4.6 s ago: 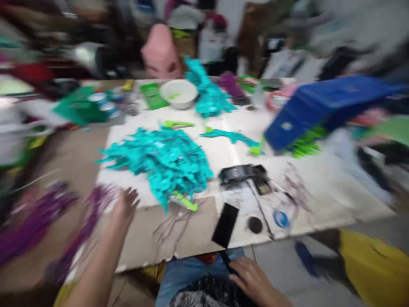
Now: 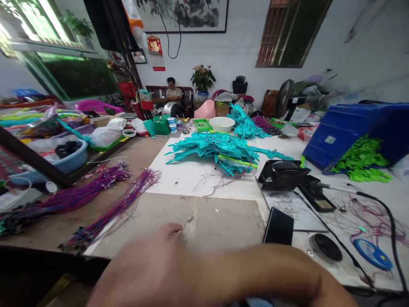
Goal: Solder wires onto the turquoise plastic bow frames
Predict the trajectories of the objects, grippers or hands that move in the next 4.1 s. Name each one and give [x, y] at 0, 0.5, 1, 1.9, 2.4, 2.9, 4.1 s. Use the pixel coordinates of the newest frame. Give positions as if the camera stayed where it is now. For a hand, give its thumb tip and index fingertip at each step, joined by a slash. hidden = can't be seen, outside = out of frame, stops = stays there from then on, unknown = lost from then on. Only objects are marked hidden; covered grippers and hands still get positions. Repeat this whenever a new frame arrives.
turquoise plastic bow frame: hidden [207, 138] [210, 116] [236, 116] [183, 147] [150, 154] [150, 149]
left hand: [177, 231]/[182, 231] [180, 209]/[183, 210] [204, 141]/[203, 145] [213, 130]/[213, 133] [197, 155]/[192, 156] [162, 168]/[163, 169] [157, 159]/[159, 161]

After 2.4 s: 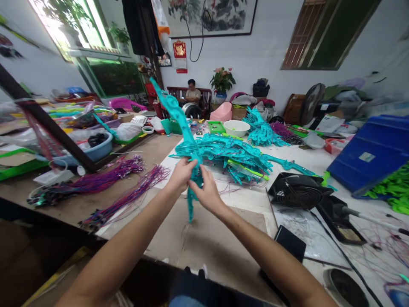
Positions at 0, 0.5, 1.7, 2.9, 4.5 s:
turquoise plastic bow frame: [190, 149] [158, 154] [160, 148] [157, 132] [201, 151]
turquoise plastic bow frame: hidden hidden [220, 150] [216, 145] [213, 158]
left hand: [203, 159]/[198, 159] [168, 168]/[169, 169] [166, 158]/[168, 160] [165, 144]/[168, 146] [206, 158]/[206, 162]
right hand: [192, 180]/[200, 164] [229, 175]/[226, 165] [207, 160]/[207, 153] [226, 137]/[225, 146] [230, 138]/[231, 142]

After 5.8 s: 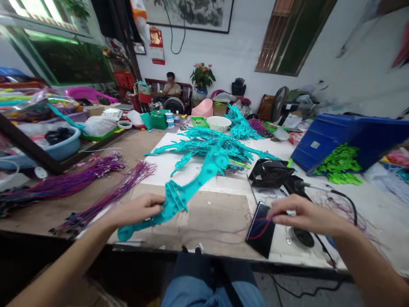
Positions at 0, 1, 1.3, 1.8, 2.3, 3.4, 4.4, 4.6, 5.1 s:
thin red and blue wire set: [246, 230] [206, 235] [202, 227] [203, 219] [201, 218] [203, 202] [195, 205] [192, 200] [188, 200]
right hand: [270, 219]/[265, 222] [237, 230]/[234, 234] [240, 223]/[237, 226] [245, 216]/[241, 218] [235, 201]/[232, 202] [232, 187]/[230, 188] [223, 185]/[223, 183] [217, 178]/[217, 177] [214, 190]/[212, 189]

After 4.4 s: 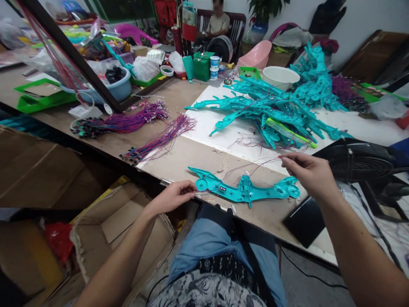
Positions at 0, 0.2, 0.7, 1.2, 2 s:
thin red and blue wire set: [238, 171] [236, 165] [230, 164] [234, 148] [229, 157]
black smartphone: [307, 221] [307, 221] [307, 221] [307, 221] [317, 213]
left hand: [197, 193]/[199, 193] [197, 192]/[200, 189] [196, 182]/[195, 177] [233, 151]/[233, 155] [289, 221]/[284, 207]
right hand: [282, 158]/[279, 157] [279, 149]/[276, 148] [266, 162]/[260, 159] [305, 181]/[299, 171] [292, 214]/[331, 216]

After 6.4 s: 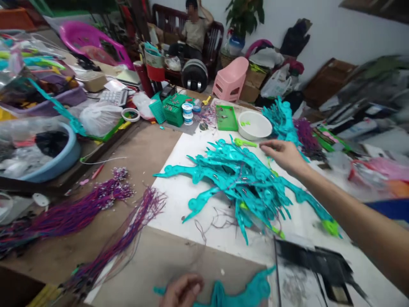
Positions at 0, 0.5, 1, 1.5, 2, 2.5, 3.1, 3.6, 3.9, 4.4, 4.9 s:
turquoise plastic bow frame: [219, 298] [219, 298] [219, 298] [222, 301] [225, 291] [224, 289] [219, 287] [222, 285] stops
thin red and blue wire set: hidden [204, 280] outside outside [190, 294] [188, 277] [202, 274] [205, 270] [204, 274] stops
white-handled soldering iron: [380, 304] [380, 304] [380, 304] [380, 304] [380, 304] [380, 304] [380, 304] outside outside outside outside
right hand: [261, 149]/[258, 148] outside outside outside outside outside outside [377, 304]/[373, 299] unknown

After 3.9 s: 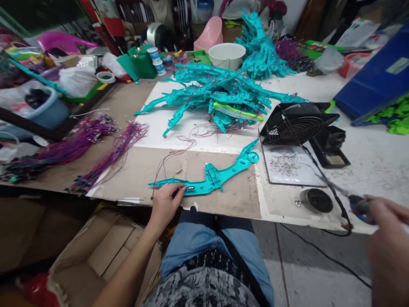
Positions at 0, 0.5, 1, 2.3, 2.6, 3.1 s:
white-handled soldering iron: [369, 165] [342, 206] [338, 194] [278, 237] [227, 227] [218, 223]

